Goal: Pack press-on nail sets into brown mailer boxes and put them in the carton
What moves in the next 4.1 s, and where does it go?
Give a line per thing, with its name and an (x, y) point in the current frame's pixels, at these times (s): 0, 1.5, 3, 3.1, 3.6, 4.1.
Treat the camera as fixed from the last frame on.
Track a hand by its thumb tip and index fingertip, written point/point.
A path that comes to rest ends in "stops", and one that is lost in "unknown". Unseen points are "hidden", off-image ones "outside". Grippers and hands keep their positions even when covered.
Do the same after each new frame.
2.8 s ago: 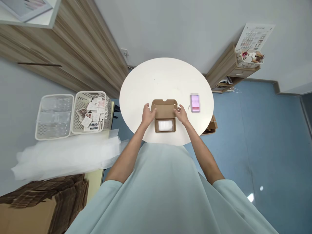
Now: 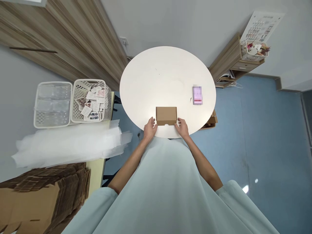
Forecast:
brown cardboard mailer box: (166, 116) (167, 119) (183, 133) (191, 138) (214, 143) (230, 128)
left hand: (156, 125)/(154, 116) (158, 119)/(156, 119) (174, 139)/(171, 134) (183, 144)/(179, 138) (207, 145)/(201, 141) (223, 130)/(218, 129)
right hand: (175, 123)/(177, 118) (178, 118)/(177, 118) (194, 139)/(191, 134) (204, 145)/(200, 140) (229, 151)/(225, 149) (240, 133)/(241, 133)

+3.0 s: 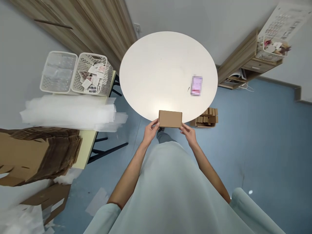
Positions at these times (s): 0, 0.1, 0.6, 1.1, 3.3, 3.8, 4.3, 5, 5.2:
brown cardboard mailer box: (171, 119) (178, 125) (203, 136) (225, 126) hidden hidden hidden hidden hidden
left hand: (159, 122)/(159, 118) (168, 128)/(167, 124) (194, 136)/(191, 132) (217, 128)/(213, 126) unknown
right hand: (180, 126)/(180, 122) (189, 134)/(188, 130) (215, 145)/(213, 144) (235, 132)/(236, 133) (223, 124)/(221, 123) (243, 120)/(241, 120) (233, 118)/(230, 119) (155, 123)/(155, 124) (134, 113)/(135, 115)

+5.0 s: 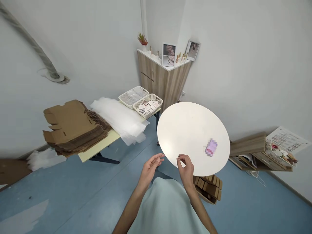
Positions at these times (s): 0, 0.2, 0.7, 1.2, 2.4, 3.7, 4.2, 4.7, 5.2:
card of pink press-on nails: hidden hidden (140, 97) (139, 100) (163, 105) (173, 114) (172, 112) (170, 111) (169, 112)
left hand: (160, 157)/(163, 154) (149, 140)/(152, 139) (138, 115)/(139, 116) (142, 109)/(143, 107) (164, 110)/(161, 114) (172, 118)/(172, 119) (169, 115)/(169, 118) (170, 114)/(174, 118) (170, 117)/(170, 117)
right hand: (179, 159)/(178, 159) (169, 143)/(168, 145) (158, 121)/(157, 123) (155, 111)/(154, 113) (164, 114)/(164, 118) (171, 122)/(169, 125) (173, 122)/(172, 126) (170, 121)/(168, 126) (166, 120)/(166, 124)

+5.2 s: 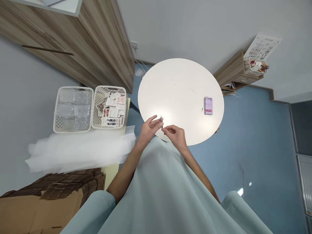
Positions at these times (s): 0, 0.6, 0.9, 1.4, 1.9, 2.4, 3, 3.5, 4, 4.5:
card of pink press-on nails: (162, 122) (165, 121) (166, 121) (169, 123) (168, 121) (168, 124) (166, 127) (165, 126) (167, 125) (169, 127)
left hand: (164, 123)/(158, 115) (163, 123)/(159, 116) (163, 123)/(160, 117) (166, 125)/(163, 119) (167, 123)/(163, 117) (166, 120)/(162, 114) (162, 122)/(168, 116) (168, 123)/(163, 115) (164, 124)/(159, 117) (166, 125)/(165, 120)
right hand: (163, 129)/(164, 131) (171, 125)/(171, 128) (172, 124)/(172, 126) (175, 122)/(174, 126) (171, 126)/(171, 130) (169, 127)/(169, 128) (171, 127)/(169, 133) (166, 130)/(169, 130) (172, 127)/(173, 130) (168, 136)/(169, 119)

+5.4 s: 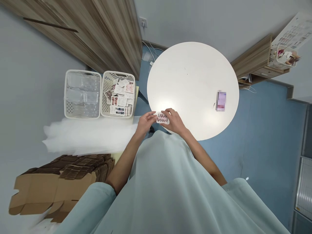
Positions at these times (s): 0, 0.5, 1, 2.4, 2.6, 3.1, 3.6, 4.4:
clear hinged plastic case: hidden hidden hidden (93, 97) (123, 107) (164, 122) (185, 124) (184, 130)
left hand: (160, 116)/(156, 112) (141, 117)/(140, 113) (101, 112)/(102, 107) (106, 102)/(92, 89) (123, 111)/(124, 99) (164, 126)/(166, 114) (189, 133)/(189, 116) (187, 136)/(186, 124)
right hand: (161, 124)/(160, 112) (161, 120)/(162, 110) (133, 112)/(134, 99) (128, 121)/(126, 107) (133, 123)/(132, 103) (162, 128)/(162, 112) (183, 132)/(182, 118) (181, 138)/(180, 126)

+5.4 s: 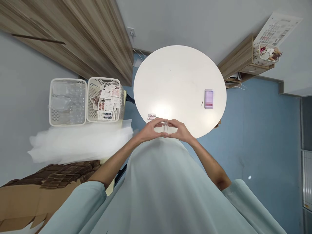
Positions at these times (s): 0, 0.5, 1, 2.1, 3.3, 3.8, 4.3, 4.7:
card of pink press-on nails: (152, 118) (152, 118) (152, 118) (152, 118) (152, 117) (153, 118) (166, 118) (167, 121)
clear hinged plastic case: (166, 128) (160, 124) (164, 126) (164, 116) (125, 124) (124, 125) (143, 122) (161, 121)
left hand: (168, 134)/(169, 120) (165, 130)/(164, 117) (167, 135)/(168, 117) (161, 119)/(163, 118) (115, 124)/(120, 121) (116, 123)/(122, 121) (137, 119)/(141, 118) (157, 119)/(160, 117)
right hand: (163, 136)/(163, 122) (160, 136)/(162, 114) (161, 134)/(162, 119) (166, 126)/(173, 111) (152, 121)/(154, 113) (154, 121)/(156, 115) (168, 119)/(169, 117) (170, 121)/(171, 118)

